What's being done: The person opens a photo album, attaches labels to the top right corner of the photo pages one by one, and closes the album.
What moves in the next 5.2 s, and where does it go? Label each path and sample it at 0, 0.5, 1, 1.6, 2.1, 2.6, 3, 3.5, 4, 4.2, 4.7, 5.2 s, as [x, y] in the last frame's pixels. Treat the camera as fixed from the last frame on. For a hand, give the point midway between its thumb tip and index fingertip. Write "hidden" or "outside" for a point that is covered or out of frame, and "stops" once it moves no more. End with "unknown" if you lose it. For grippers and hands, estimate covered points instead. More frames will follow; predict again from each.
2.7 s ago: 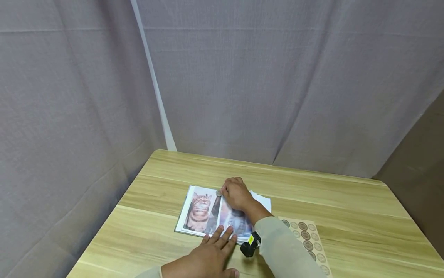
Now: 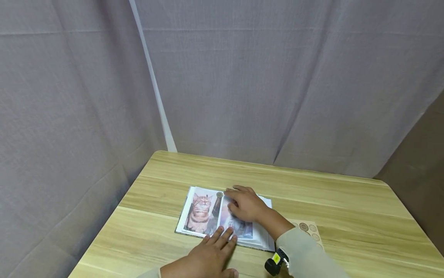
left hand: [246, 254] [245, 248] [245, 236] [257, 234] [269, 241] [281, 252] [289, 256] [292, 254] [294, 250] [296, 249] [297, 246] [297, 243]
right hand: [233, 197] [244, 202] [258, 204] [267, 208] [276, 211] [285, 215] [290, 217] [299, 220] [307, 224] [309, 226] [309, 234] [310, 239]

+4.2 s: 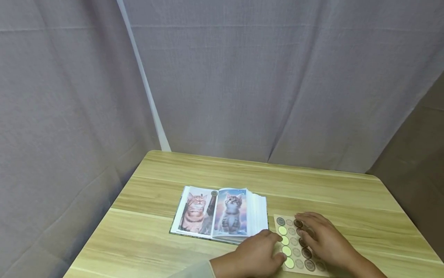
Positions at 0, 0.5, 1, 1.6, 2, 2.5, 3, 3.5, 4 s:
round brown sticker: [281, 221] [281, 221] [281, 221] [281, 221] [281, 221] [281, 221] [281, 221] [281, 221] [291, 223]
left hand: [290, 246] [292, 242] [292, 239] [291, 238] [291, 232] [287, 224] [292, 223] [293, 228] [296, 226]
right hand: [303, 222] [303, 230] [304, 235] [305, 236] [306, 236] [305, 236] [304, 235] [303, 223] [298, 221]

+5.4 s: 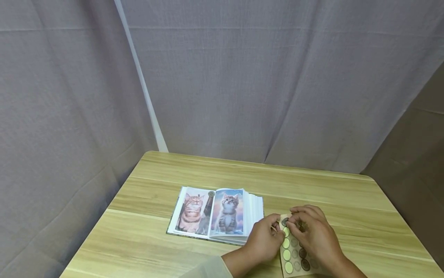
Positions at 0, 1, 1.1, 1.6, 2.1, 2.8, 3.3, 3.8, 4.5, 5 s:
left hand: [290, 225] [291, 229] [290, 230] [290, 224] [289, 222] [286, 226] [284, 226] [287, 232] [279, 242] [269, 243]
right hand: [296, 223] [296, 224] [296, 224] [297, 225] [296, 230] [303, 230] [303, 227] [301, 223] [295, 222] [290, 223]

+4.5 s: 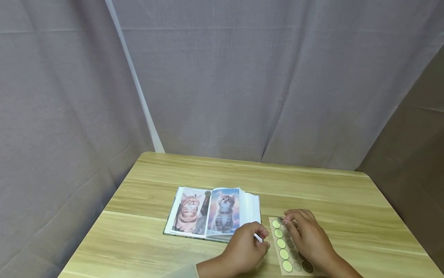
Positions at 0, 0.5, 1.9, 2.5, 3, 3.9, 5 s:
round brown sticker: [280, 219] [275, 220] [259, 211] [255, 205] [251, 202] [247, 196] [242, 192]
left hand: [275, 240] [265, 241] [254, 242] [256, 247] unknown
right hand: [291, 220] [286, 221] [270, 212] [266, 205] [261, 201] [258, 195] [253, 191]

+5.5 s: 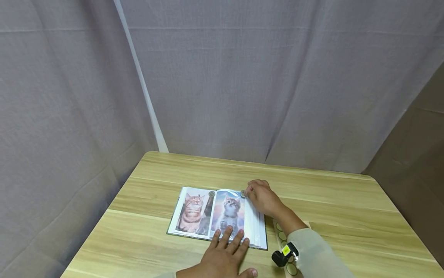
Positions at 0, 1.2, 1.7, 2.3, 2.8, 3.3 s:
right hand: [254, 192] [252, 194] [248, 189] [247, 198] [248, 203] [250, 204]

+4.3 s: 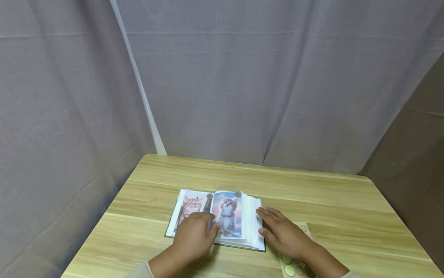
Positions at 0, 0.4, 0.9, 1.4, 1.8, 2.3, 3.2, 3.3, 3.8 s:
left hand: [224, 220] [212, 212] [197, 207] [188, 207] [186, 204] [189, 196] [191, 192] stops
right hand: [265, 218] [268, 223] [269, 232] [270, 238] stops

